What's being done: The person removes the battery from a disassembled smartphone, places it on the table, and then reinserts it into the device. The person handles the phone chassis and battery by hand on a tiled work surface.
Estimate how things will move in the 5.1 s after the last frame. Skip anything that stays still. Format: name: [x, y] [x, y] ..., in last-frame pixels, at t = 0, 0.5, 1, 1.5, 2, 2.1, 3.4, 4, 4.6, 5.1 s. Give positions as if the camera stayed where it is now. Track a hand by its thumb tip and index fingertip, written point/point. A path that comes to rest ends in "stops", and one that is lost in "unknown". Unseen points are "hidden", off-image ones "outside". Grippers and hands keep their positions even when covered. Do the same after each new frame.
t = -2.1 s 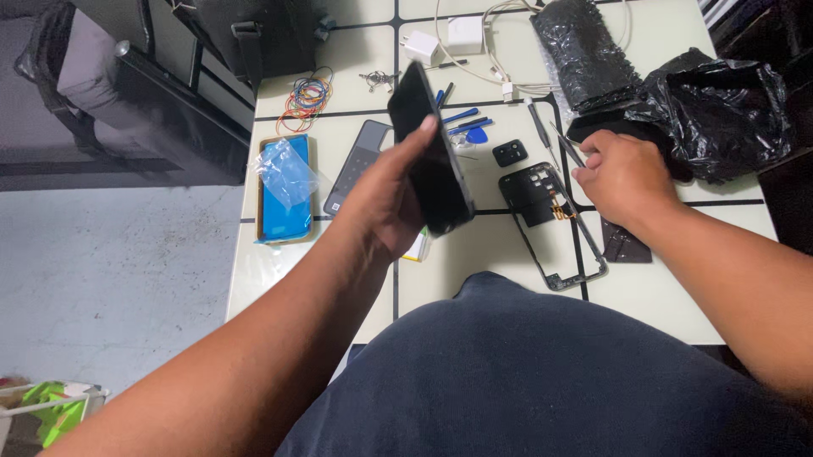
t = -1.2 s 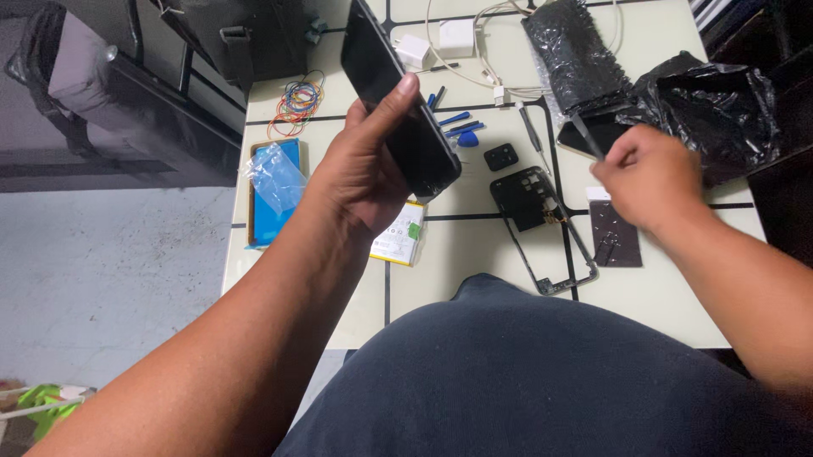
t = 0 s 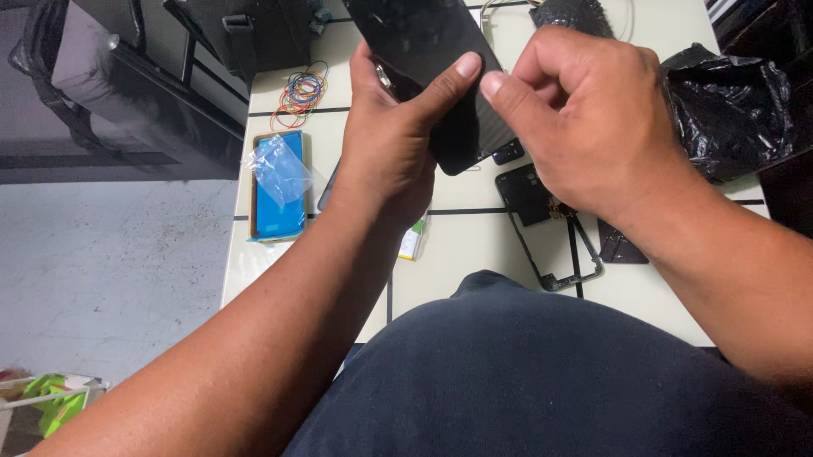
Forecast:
smartphone chassis with black screen: [434, 70] [476, 137] [480, 213] [460, 215] [456, 208] [449, 192] [459, 142] [475, 146] [496, 152] [478, 171]
flat black plastic-wrapped package: [572, 18] [572, 18] [572, 18] [572, 18] [572, 18] [572, 18] [583, 31] [457, 138] [479, 146] [436, 151]
left hand: [468, 69]/[404, 21] [465, 153]/[447, 117] [420, 254]/[423, 221] [384, 254]/[388, 224] [425, 213]/[395, 182] [436, 196]/[421, 179] [456, 145]/[441, 127] [459, 130]/[453, 114] [470, 137]/[452, 131] [452, 133]/[468, 133]
right hand: [494, 82]/[523, 110] [499, 173]/[507, 180] [499, 231]/[509, 240] [473, 232]/[486, 226] [472, 221]/[473, 221] [472, 210]/[468, 210] [580, 115]/[610, 109] [472, 220]/[506, 222] [486, 190]/[507, 175] [455, 232]/[488, 195]

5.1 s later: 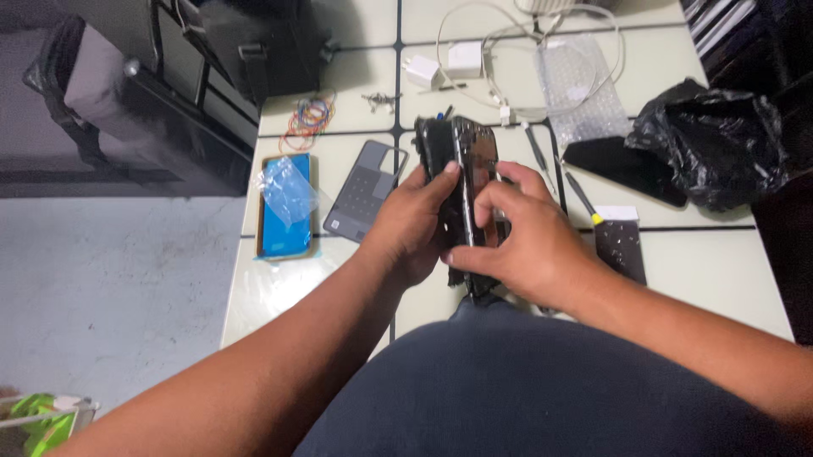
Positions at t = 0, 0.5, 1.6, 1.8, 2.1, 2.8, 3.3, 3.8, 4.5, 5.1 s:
smartphone chassis with black screen: [478, 203] [491, 192] [489, 195] [490, 199] [486, 202] [477, 183] [466, 180] [464, 183] [474, 186] [477, 180]
flat black plastic-wrapped package: [440, 190] [446, 169] [447, 205] [452, 209] [465, 218] [521, 190] [523, 176] [521, 180] [532, 187] [514, 189]
left hand: [453, 167]/[467, 166] [459, 166]/[474, 171] [475, 192]/[470, 176] [472, 195]/[472, 183] [465, 192]/[461, 182] [451, 184]/[455, 173] [439, 181]/[439, 167] [441, 182]/[439, 166] [451, 175]/[447, 160] [482, 183]/[444, 145]
right hand: [455, 263]/[487, 227] [466, 269]/[499, 226] [483, 235]/[526, 151] [489, 229]/[505, 175] [492, 227]/[494, 198] [518, 169]/[501, 183] [536, 159]/[525, 171] [515, 184]/[509, 174] [524, 190]/[511, 180] [524, 157]/[485, 164]

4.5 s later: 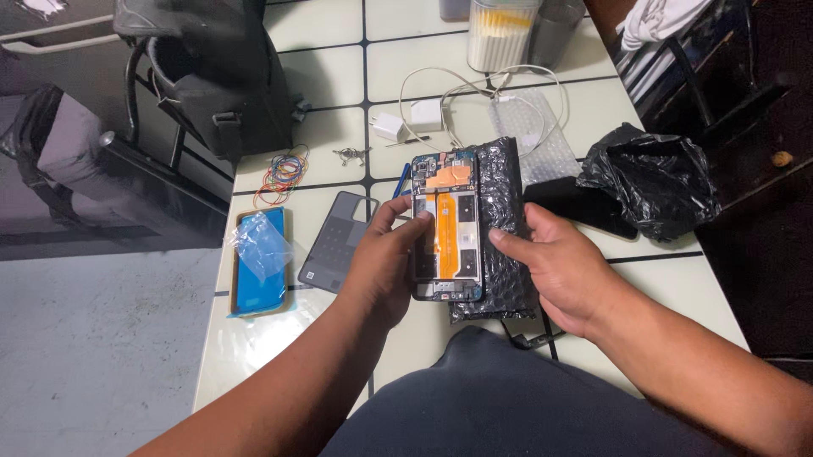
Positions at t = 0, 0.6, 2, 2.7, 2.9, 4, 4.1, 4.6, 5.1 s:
smartphone chassis with black screen: [447, 226] [449, 221] [430, 219] [432, 224] [437, 221] [532, 215] [535, 210] [538, 201] [524, 221]
flat black plastic-wrapped package: [500, 228] [484, 231] [491, 231] [493, 227] [498, 224] [589, 214] [594, 209] [600, 205] [593, 225]
left hand: [424, 217]/[420, 201] [453, 225]/[416, 187] [428, 224]/[397, 189] [430, 226]/[398, 191] [434, 225]/[403, 191] [528, 227]/[506, 170] [533, 222]/[513, 163] [534, 212]/[521, 174] [519, 212]/[517, 203]
right hand: [494, 231]/[481, 221] [491, 201]/[456, 207] [494, 234]/[482, 210] [498, 229]/[487, 206] [503, 228]/[494, 204] [582, 222]/[571, 202] [586, 217]/[574, 196] [582, 221]/[572, 190] [572, 228]/[561, 218]

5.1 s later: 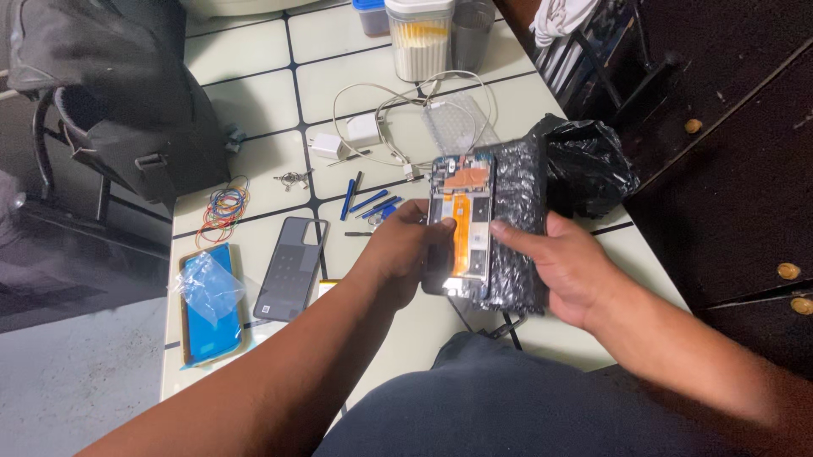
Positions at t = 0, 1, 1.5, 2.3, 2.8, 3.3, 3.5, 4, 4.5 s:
smartphone chassis with black screen: [459, 226] [478, 238] [477, 231] [469, 233] [428, 224] [339, 229] [339, 231] [332, 217] [345, 232]
flat black plastic-wrapped package: [516, 222] [534, 246] [534, 234] [517, 236] [473, 222] [412, 191] [437, 147] [446, 165] [446, 165]
left hand: [451, 218]/[451, 209] [484, 241]/[469, 217] [466, 238]/[465, 211] [462, 232]/[459, 207] [416, 229]/[412, 204] [319, 229]/[313, 213] [319, 230]/[317, 214] [319, 218]/[309, 201] [340, 236]/[323, 212]
right hand: [497, 227]/[489, 219] [518, 250]/[508, 232] [520, 245]/[513, 227] [511, 226]/[492, 213] [469, 233]/[462, 203] [428, 187]/[430, 163] [462, 152]/[469, 118] [473, 220]/[478, 204] [429, 266]/[431, 259]

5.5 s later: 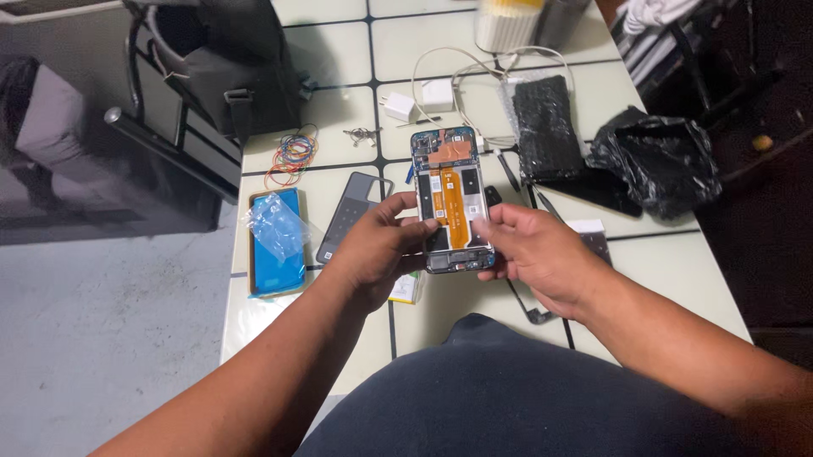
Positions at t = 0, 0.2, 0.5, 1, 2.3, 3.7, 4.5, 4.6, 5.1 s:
left hand: [433, 224]/[435, 209] [432, 222]/[433, 204] [423, 222]/[421, 201] [431, 221]/[427, 190] [433, 215]/[412, 163] [445, 169]/[442, 155] [464, 174]/[439, 159] [464, 181]/[438, 156] [461, 187]/[437, 140]
right hand: [482, 224]/[468, 233] [492, 222]/[476, 227] [488, 227]/[475, 220] [489, 227]/[479, 219] [472, 237]/[468, 223] [467, 176]/[463, 147] [467, 165]/[485, 105] stops

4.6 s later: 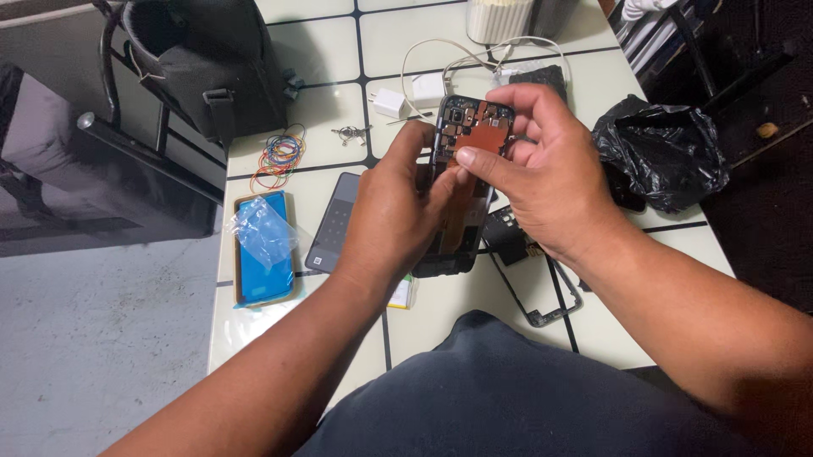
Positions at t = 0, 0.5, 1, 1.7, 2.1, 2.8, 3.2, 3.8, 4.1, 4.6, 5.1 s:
smartphone chassis with black screen: [462, 187] [463, 185] [464, 191] [472, 202] [472, 191] [469, 172] [479, 187] [445, 185] [450, 177] [434, 158] [458, 170]
left hand: [463, 173]/[437, 147] [461, 179]/[435, 131] [464, 181]/[445, 149] [458, 217]/[451, 155] [448, 211]/[454, 148] [432, 182]/[444, 133] [462, 202]/[458, 150] [423, 154]/[423, 161] [433, 159]/[431, 160] [433, 157]/[444, 150] [452, 184]/[461, 170]
right hand: [467, 156]/[488, 100] [467, 152]/[487, 97] [459, 159]/[480, 110] [471, 165]/[492, 115] [463, 176]/[497, 107] [465, 194]/[507, 86] [466, 155]/[491, 110] [466, 181]/[477, 141] [463, 202]/[451, 197] [458, 210]/[465, 169] [480, 186]/[492, 163]

